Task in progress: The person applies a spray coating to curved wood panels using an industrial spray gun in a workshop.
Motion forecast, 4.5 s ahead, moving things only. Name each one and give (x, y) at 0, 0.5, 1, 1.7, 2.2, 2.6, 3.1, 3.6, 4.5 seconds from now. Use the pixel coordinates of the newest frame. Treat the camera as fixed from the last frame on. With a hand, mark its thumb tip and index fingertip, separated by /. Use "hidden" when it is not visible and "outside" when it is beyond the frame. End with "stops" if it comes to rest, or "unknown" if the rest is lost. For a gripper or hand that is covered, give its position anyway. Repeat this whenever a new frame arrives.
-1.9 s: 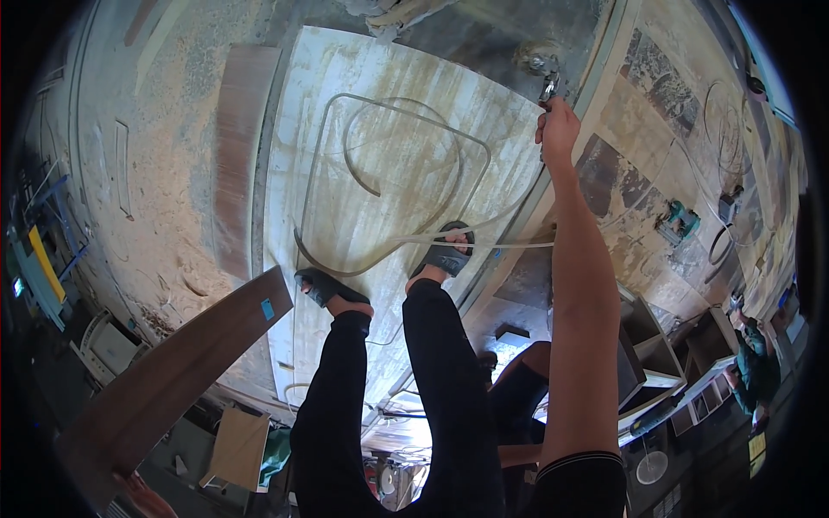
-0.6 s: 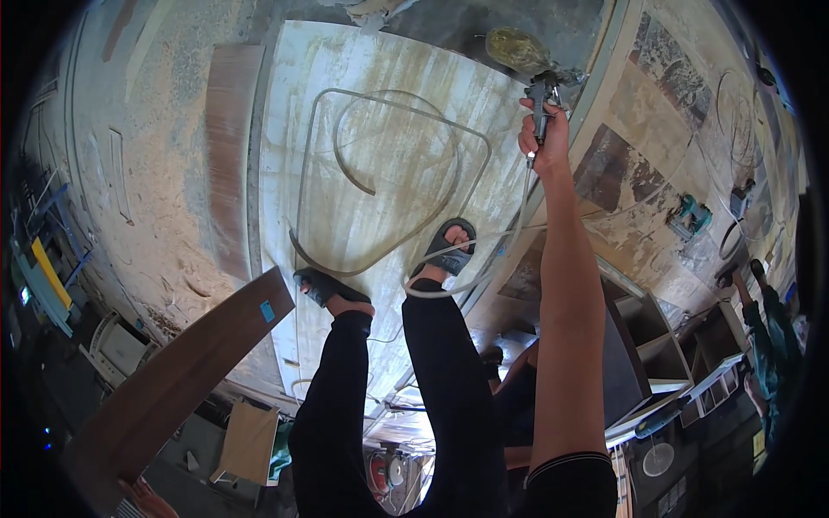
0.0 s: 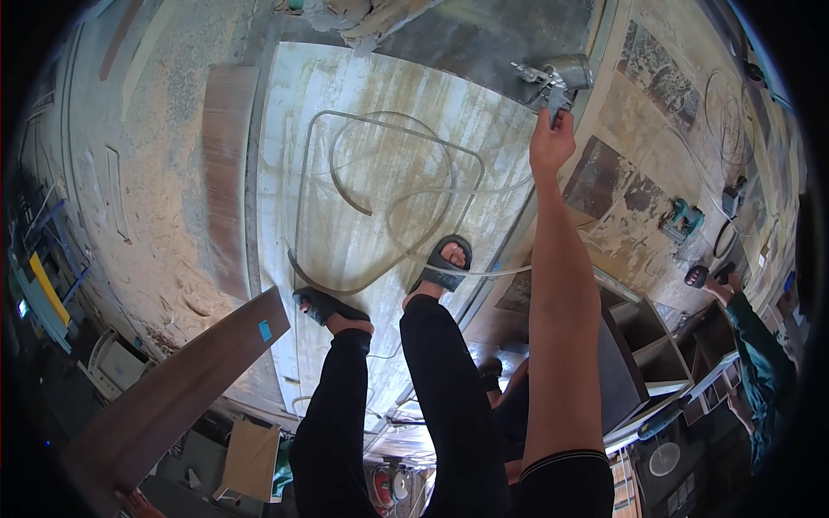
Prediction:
metal spray gun: (558, 83) (569, 88) (573, 102) (559, 113) stops
brown wood panel with rounded corner: (175, 386) (179, 387) (174, 392) (138, 466) (147, 475) (150, 484) (152, 498) outside outside
left hand: (113, 494)/(111, 479) (123, 503)/(118, 487) (122, 499)/(120, 484) (152, 496)/(144, 482) (165, 493)/(159, 482) (171, 498)/(168, 487) (174, 502)/(169, 493) (189, 501)/(176, 489) (203, 437)/(206, 433)
right hand: (544, 109)/(552, 112) (563, 116)/(569, 124) (547, 134)/(558, 142) (435, 394)/(440, 385) (379, 464)/(391, 450) (400, 485)/(401, 468) (353, 517)/(361, 503) outside outside

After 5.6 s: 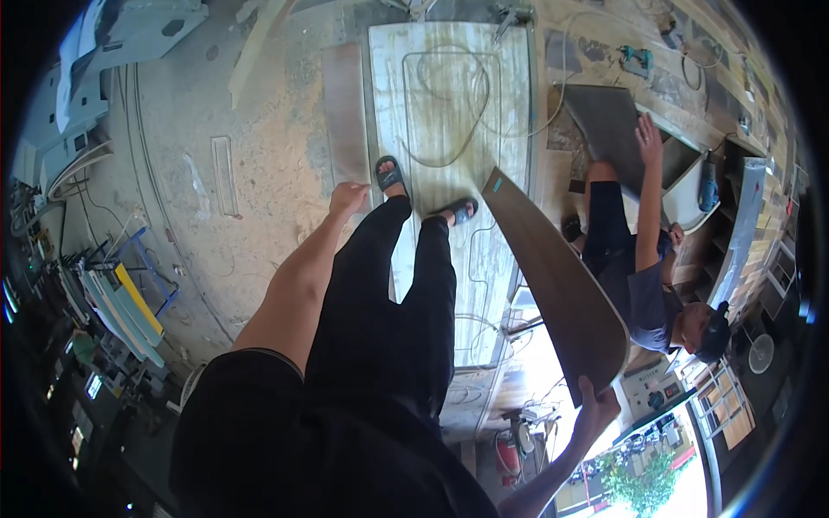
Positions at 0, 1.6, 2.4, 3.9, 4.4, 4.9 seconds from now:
brown wood panel with rounded corner: (563, 285) (545, 246) (545, 243) (589, 264) (553, 277) (247, 220)
long edge banding strip: (487, 91) (487, 91) (482, 102) (96, 99) hidden hidden
left hand: (368, 185)/(363, 197) (424, 121)/(417, 121) (428, 91)/(422, 97) (212, 246)/(185, 205) unknown
right hand: (585, 381)/(589, 380) (583, 324)/(587, 326) (579, 313)/(582, 316) (628, 354)/(640, 333) (617, 332)/(634, 319) (329, 450)/(402, 427)

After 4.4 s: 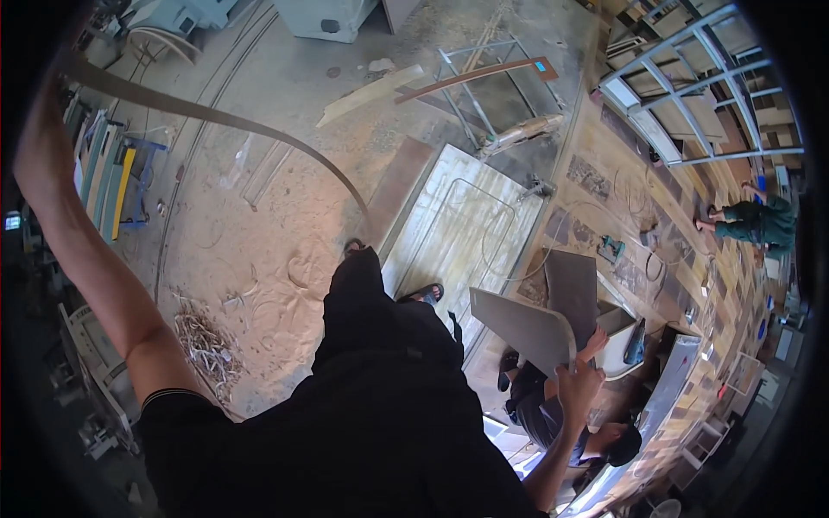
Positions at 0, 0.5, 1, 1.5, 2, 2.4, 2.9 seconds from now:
brown wood panel with rounded corner: (528, 330) (463, 197) outside outside outside outside outside
long edge banding strip: (359, 94) outside outside hidden hidden hidden hidden
right hand: (562, 369)/(572, 367) (547, 239)/(560, 241) unknown

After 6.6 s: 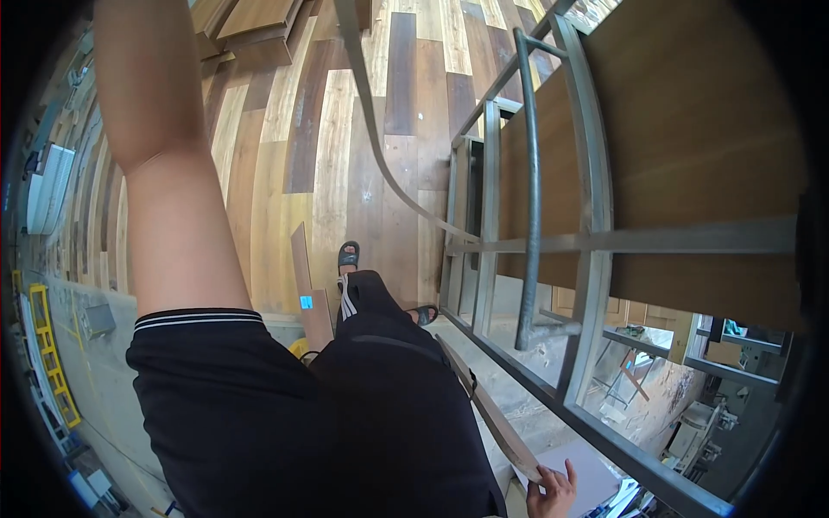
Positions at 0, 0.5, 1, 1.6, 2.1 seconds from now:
brown wood panel with rounded corner: (492, 414) (455, 376) (430, 284) (396, 45) outside
right hand: (537, 482)/(539, 470) (500, 459)/(513, 455) (472, 359)/(485, 365) (447, 32)/(458, 39) outside

